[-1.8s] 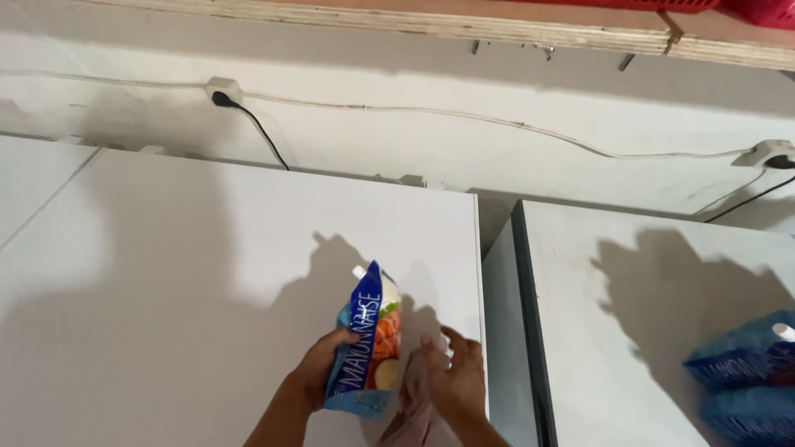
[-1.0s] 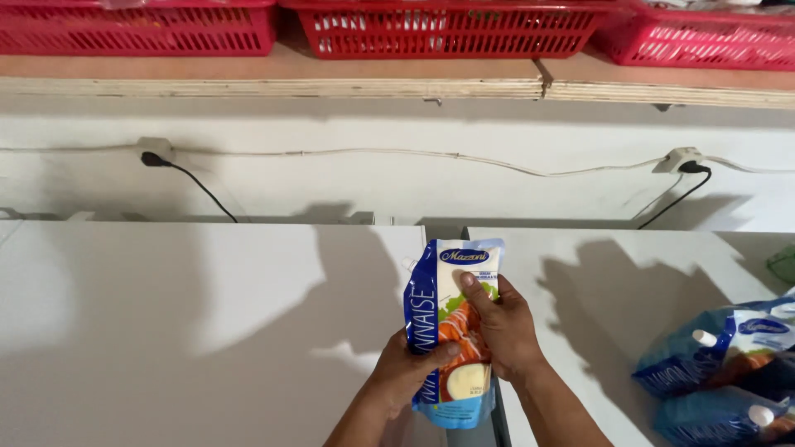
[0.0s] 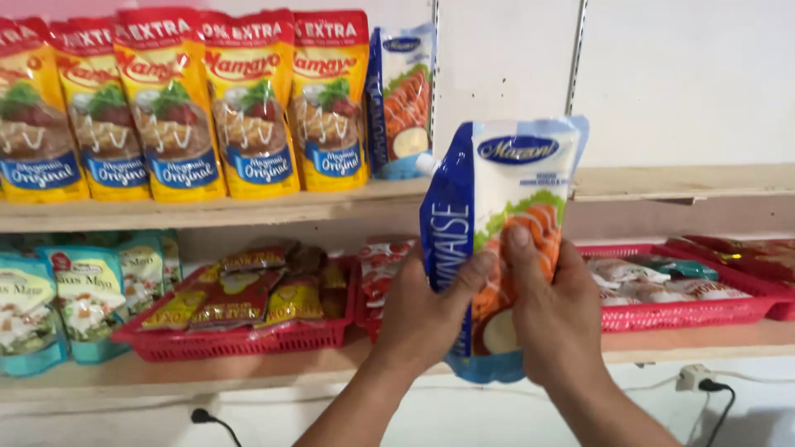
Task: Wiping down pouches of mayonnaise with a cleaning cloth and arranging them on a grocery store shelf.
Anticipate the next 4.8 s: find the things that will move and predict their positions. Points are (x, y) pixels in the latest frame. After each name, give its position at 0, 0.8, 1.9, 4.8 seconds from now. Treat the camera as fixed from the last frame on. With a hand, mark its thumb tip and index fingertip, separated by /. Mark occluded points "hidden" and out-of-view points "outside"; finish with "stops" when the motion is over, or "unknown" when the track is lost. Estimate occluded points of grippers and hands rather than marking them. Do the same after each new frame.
blue mayonnaise pouch: (499, 248) (428, 93) (407, 99) hidden
left hand: (488, 256)/(463, 249) (405, 239)/(389, 185) (410, 242)/(392, 184) unknown
right hand: (521, 234)/(509, 237) (432, 66)/(441, 92) (405, 173)/(443, 113) outside

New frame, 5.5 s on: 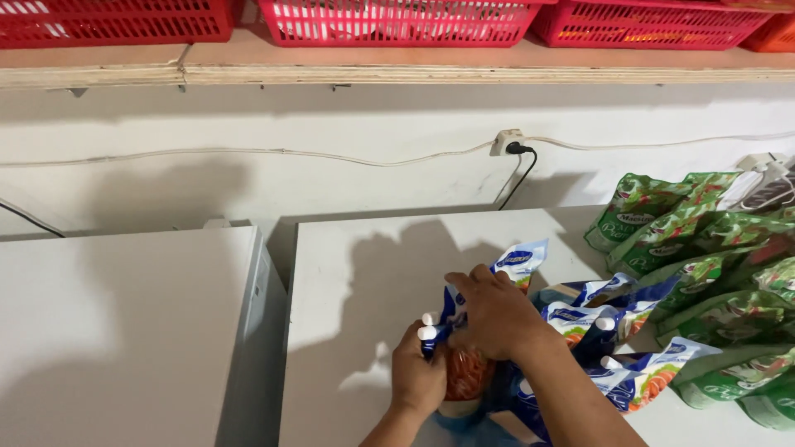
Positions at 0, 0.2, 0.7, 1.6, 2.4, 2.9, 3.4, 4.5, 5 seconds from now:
pink cleaning cloth: hidden hidden hidden (419, 309) (367, 320) (617, 395) (548, 290) (400, 334) (399, 338)
blue mayonnaise pouch: (465, 372) (446, 368) (352, 375) (364, 336) (363, 298) (356, 310) (356, 310) (343, 304) (353, 303)
blue mayonnaise pouch: (447, 317) (426, 321) (352, 305) (383, 298) (343, 361) stops
bunch of blue mayonnaise pouches: (609, 348) (609, 348) (609, 348) (609, 348) (609, 348) (586, 350) (549, 326) (534, 313) (534, 313)
left hand: (449, 343)/(444, 323) (421, 341)/(418, 328) (350, 322)/(345, 331) (368, 359)/(326, 323) (379, 342)/(339, 303) outside/(515, 351) (541, 334)/(496, 272) (310, 310)/(300, 313) (324, 315)/(317, 316)
right hand: (454, 350)/(454, 277) (444, 317)/(440, 301) (373, 293)/(381, 292) (375, 346)/(385, 313) (409, 327)/(389, 306) (641, 379)/(697, 349) (542, 293)/(579, 267) (420, 287)/(434, 286) (414, 293)/(412, 296)

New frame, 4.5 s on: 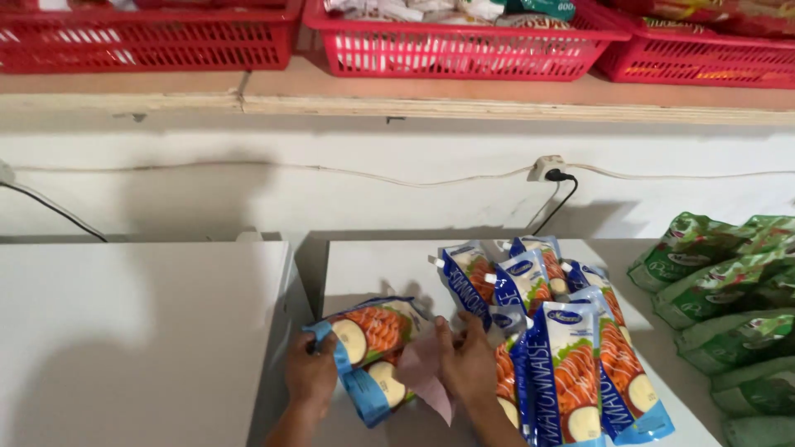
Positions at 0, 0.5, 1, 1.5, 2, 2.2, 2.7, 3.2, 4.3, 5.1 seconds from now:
pink cleaning cloth: (425, 370) (420, 369) (425, 378) (449, 422) (437, 420) (411, 397) (373, 383) (324, 359) (363, 358) (385, 372)
blue mayonnaise pouch: (366, 333) (376, 332) (389, 339) (385, 358) (378, 365) (370, 370) (352, 384) (389, 376) (376, 379) (370, 378)
left hand: (331, 336)/(321, 338) (346, 344)/(340, 344) (359, 338)/(354, 340) (350, 337)/(341, 351) (334, 335)/(331, 343) (339, 341)/(338, 350) (324, 356)/(323, 365) (328, 360)/(331, 372) (325, 361)/(333, 367) (340, 365)/(335, 374)
right hand: (448, 321)/(462, 320) (438, 323)/(435, 325) (436, 304)/(426, 317) (442, 334)/(462, 331) (432, 343)/(448, 341) (415, 336)/(421, 323) (381, 372)/(382, 341) (330, 379)/(325, 359) (359, 361)/(368, 341) (388, 398)/(384, 379)

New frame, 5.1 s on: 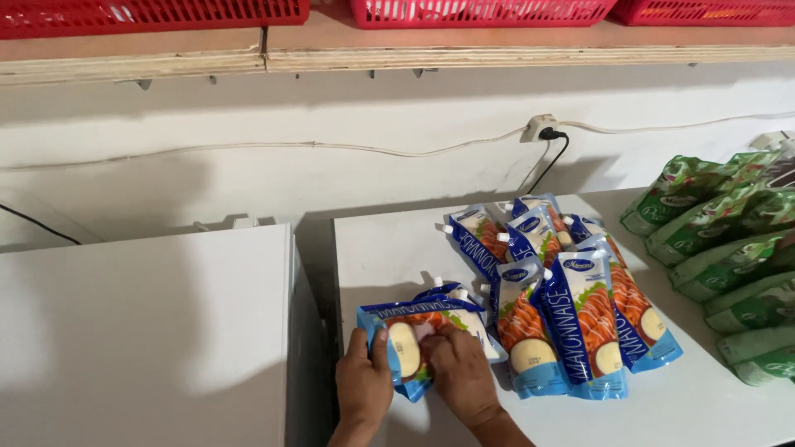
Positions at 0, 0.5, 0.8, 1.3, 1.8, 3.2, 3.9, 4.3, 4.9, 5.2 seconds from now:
pink cleaning cloth: (425, 333) (444, 323) (436, 303) (473, 306) (484, 271) (443, 308) (457, 304) (467, 301) hidden hidden
blue mayonnaise pouch: (416, 339) (413, 338) (408, 333) (406, 337) (413, 328) (406, 342) (420, 333) (425, 302) (466, 327) (467, 319)
left hand: (380, 331)/(375, 342) (368, 327)/(370, 338) (360, 320)/(368, 328) (364, 346)/(360, 346) (367, 325)/(361, 325) (351, 324)/(356, 337) (415, 370)/(373, 304) (422, 341)/(400, 292) (467, 328)/(458, 314) (478, 315)/(463, 298)
right hand: (431, 358)/(426, 339) (447, 344)/(443, 331) (427, 338)/(423, 324) (469, 314)/(481, 306) (486, 264)/(488, 263) (443, 327)/(442, 311) (467, 305)/(464, 308) (462, 267)/(446, 276) (487, 313)/(475, 324) (490, 309)/(476, 310)

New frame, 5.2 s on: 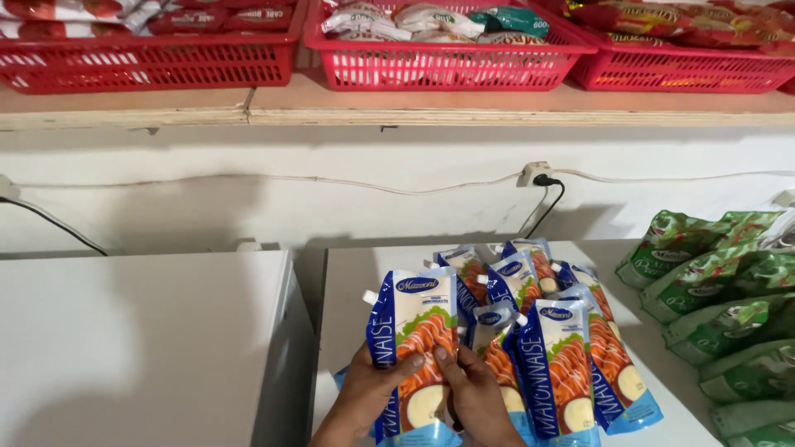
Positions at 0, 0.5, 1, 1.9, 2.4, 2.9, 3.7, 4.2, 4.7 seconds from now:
blue mayonnaise pouch: (416, 358) (326, 209) outside outside outside outside outside outside outside
left hand: (420, 355)/(413, 336) (281, 197)/(285, 163) outside outside outside outside outside outside outside
right hand: (442, 351)/(431, 350) (349, 215)/(345, 199) outside outside outside outside outside outside outside

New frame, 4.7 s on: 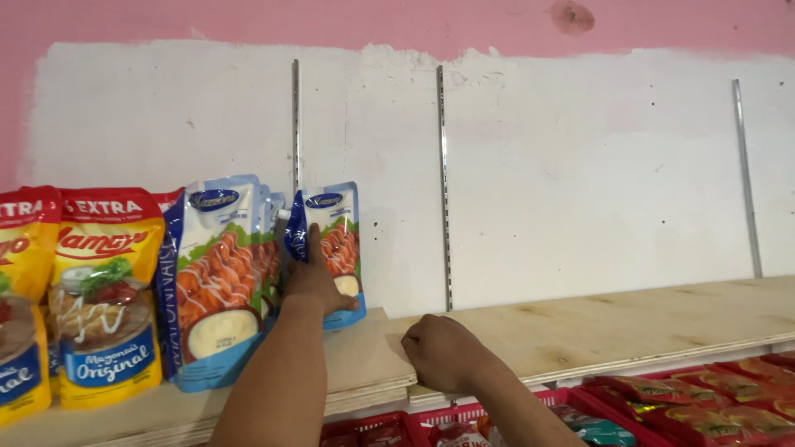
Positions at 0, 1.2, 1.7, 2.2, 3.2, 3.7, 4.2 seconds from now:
left hand: (357, 307)/(307, 225) outside unknown
right hand: (411, 351)/(426, 359) outside outside outside outside outside outside

